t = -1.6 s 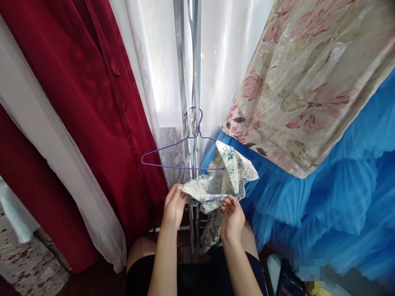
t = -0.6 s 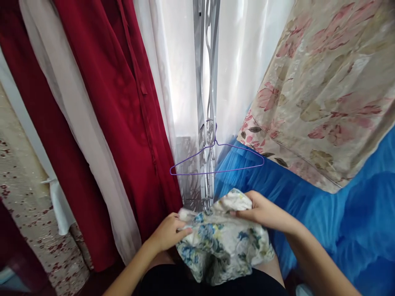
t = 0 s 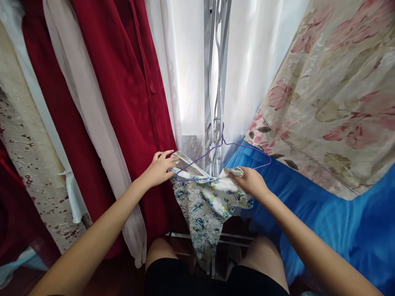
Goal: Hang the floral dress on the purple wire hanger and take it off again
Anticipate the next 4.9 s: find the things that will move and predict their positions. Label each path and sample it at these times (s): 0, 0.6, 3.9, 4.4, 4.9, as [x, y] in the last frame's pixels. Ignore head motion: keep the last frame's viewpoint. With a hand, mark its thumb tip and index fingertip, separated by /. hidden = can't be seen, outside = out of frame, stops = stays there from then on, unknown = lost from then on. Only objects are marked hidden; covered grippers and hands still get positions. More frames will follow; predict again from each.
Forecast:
white and blue floral dress: [207, 206] [198, 209] hidden [204, 207] [213, 204]
right hand: [230, 174]/[234, 179] [222, 179]/[226, 183] [232, 240]/[226, 249] [215, 211]/[218, 219] [221, 230]/[228, 242]

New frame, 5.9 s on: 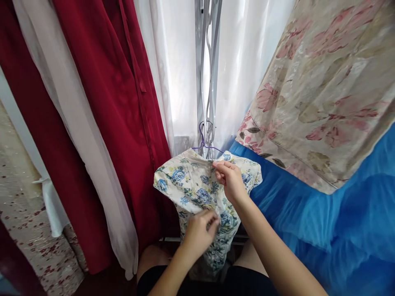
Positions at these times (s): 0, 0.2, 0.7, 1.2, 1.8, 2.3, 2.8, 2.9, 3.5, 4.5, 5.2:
white and blue floral dress: [207, 201] [207, 208] [200, 196] [217, 211] [219, 251] [248, 217] [208, 202] [207, 204] [208, 194] [176, 230] [202, 223]
purple wire hanger: [204, 150] [204, 150] [204, 150] [204, 150] [204, 150] [204, 150] [204, 150] [204, 150] [204, 150] [147, 173] [202, 172]
left hand: [215, 220]/[219, 222] [206, 171]/[210, 166] [162, 142]/[164, 148] [183, 203]/[183, 208] [221, 214]/[216, 195] [205, 229]/[195, 234] [165, 193]/[161, 197] [162, 180]/[164, 176] [171, 153]/[172, 149] [152, 144]/[161, 159] unknown
right hand: [214, 163]/[216, 169] [215, 166]/[219, 174] [211, 182]/[217, 189] [237, 211]/[242, 224] [219, 233]/[214, 228] [257, 174]/[266, 178] [218, 157]/[218, 160] [219, 156]/[220, 158] [239, 152]/[233, 164] [232, 231]/[219, 223] [266, 182]/[260, 187]

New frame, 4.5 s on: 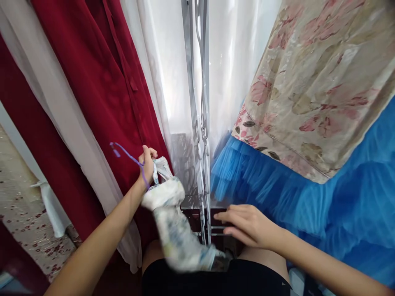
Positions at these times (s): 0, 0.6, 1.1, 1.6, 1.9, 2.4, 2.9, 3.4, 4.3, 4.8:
white and blue floral dress: [173, 226] [197, 218] [211, 209] [200, 204] [196, 198] [204, 196] [201, 194] [201, 190] [210, 195] [207, 188]
purple wire hanger: [142, 173] [196, 169] [208, 153] stops
right hand: [225, 225]/[214, 217] [258, 176]/[253, 181] [255, 157]/[250, 161] [238, 215]/[233, 215] [209, 215]/[210, 227] [211, 219]/[215, 232] [219, 192]/[217, 201] [207, 138]/[206, 145] [210, 161]/[211, 168] [206, 167]/[211, 172]

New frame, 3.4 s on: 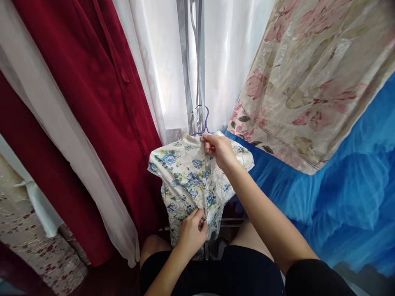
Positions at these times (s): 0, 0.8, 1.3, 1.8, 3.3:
white and blue floral dress: [197, 185] [207, 190] [204, 182] [215, 194] [217, 216]
left hand: [205, 223]/[205, 225] [182, 169]/[183, 166] [185, 144]/[187, 145] [183, 192]/[184, 194] [177, 197]/[171, 200]
right hand: [204, 133]/[202, 140] [207, 156]/[207, 163] [203, 162]/[208, 166] [224, 182]/[224, 190] [233, 187]/[232, 175]

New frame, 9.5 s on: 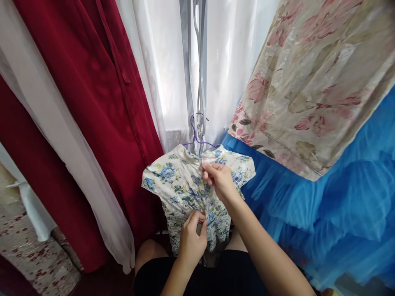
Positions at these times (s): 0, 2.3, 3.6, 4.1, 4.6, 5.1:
white and blue floral dress: [197, 197] [251, 236] [208, 200] [195, 186] [201, 199] [204, 190]
purple wire hanger: [198, 146] [198, 146] [198, 146] [198, 146] [196, 146] [187, 133]
left hand: [205, 220]/[206, 226] [210, 236]/[207, 239] [163, 197]/[163, 196] [157, 143]/[163, 140] [167, 148]/[168, 154] [163, 150]/[165, 152]

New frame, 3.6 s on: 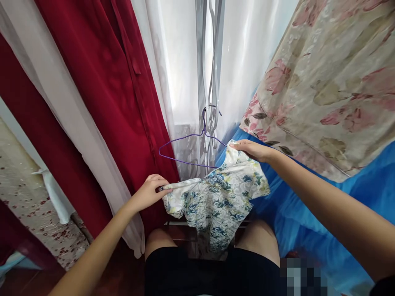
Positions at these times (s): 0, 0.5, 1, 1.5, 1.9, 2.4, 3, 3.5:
white and blue floral dress: [217, 196] [204, 181] [210, 195] [215, 185] [160, 223] [165, 223] [207, 192] [213, 196]
purple wire hanger: [201, 150] [201, 150] [204, 143] [196, 128] [141, 170] [190, 184] [212, 147] [216, 149]
left hand: [171, 190]/[171, 189] [166, 137]/[172, 134] [176, 142]/[177, 148] [172, 144]/[174, 146] [169, 150]/[162, 157] [221, 162]/[213, 165] [195, 204]/[185, 192] [203, 225]/[198, 213]
right hand: [229, 147]/[232, 156] [230, 156]/[237, 159] [255, 151]/[250, 161] [280, 134]/[278, 152] [226, 238]/[204, 210] [238, 202]/[242, 165] [254, 170]/[256, 138] [251, 209]/[246, 212]

